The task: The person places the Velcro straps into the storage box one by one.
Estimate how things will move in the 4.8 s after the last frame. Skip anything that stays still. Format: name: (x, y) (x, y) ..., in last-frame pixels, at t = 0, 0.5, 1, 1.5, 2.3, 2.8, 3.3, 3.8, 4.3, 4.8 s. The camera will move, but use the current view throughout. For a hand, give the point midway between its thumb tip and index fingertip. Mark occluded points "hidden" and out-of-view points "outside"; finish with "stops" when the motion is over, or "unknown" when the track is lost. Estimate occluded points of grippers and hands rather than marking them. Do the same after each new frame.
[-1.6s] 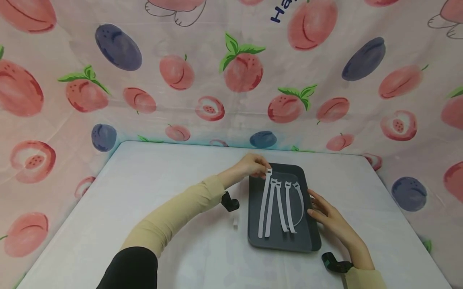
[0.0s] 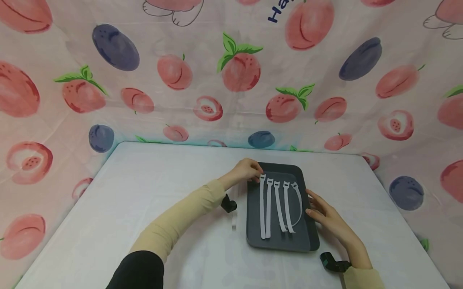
left hand: (263, 173) (261, 170) (259, 169) (252, 167) (233, 170) (237, 172) stops

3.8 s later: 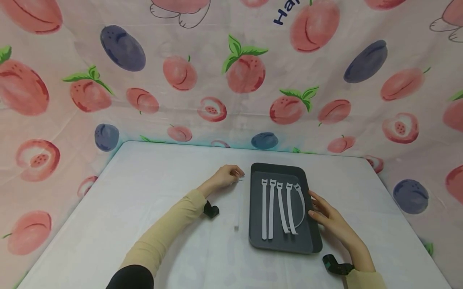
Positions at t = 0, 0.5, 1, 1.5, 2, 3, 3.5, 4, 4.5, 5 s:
white Velcro strap: (239, 203) (239, 203) (239, 203) (239, 203) (239, 204) (239, 208) (247, 207) (257, 202) (259, 200) (257, 204)
left hand: (242, 177) (242, 177) (241, 176) (242, 177) (241, 178) (245, 176) (257, 172) (268, 166) (266, 167) (261, 174)

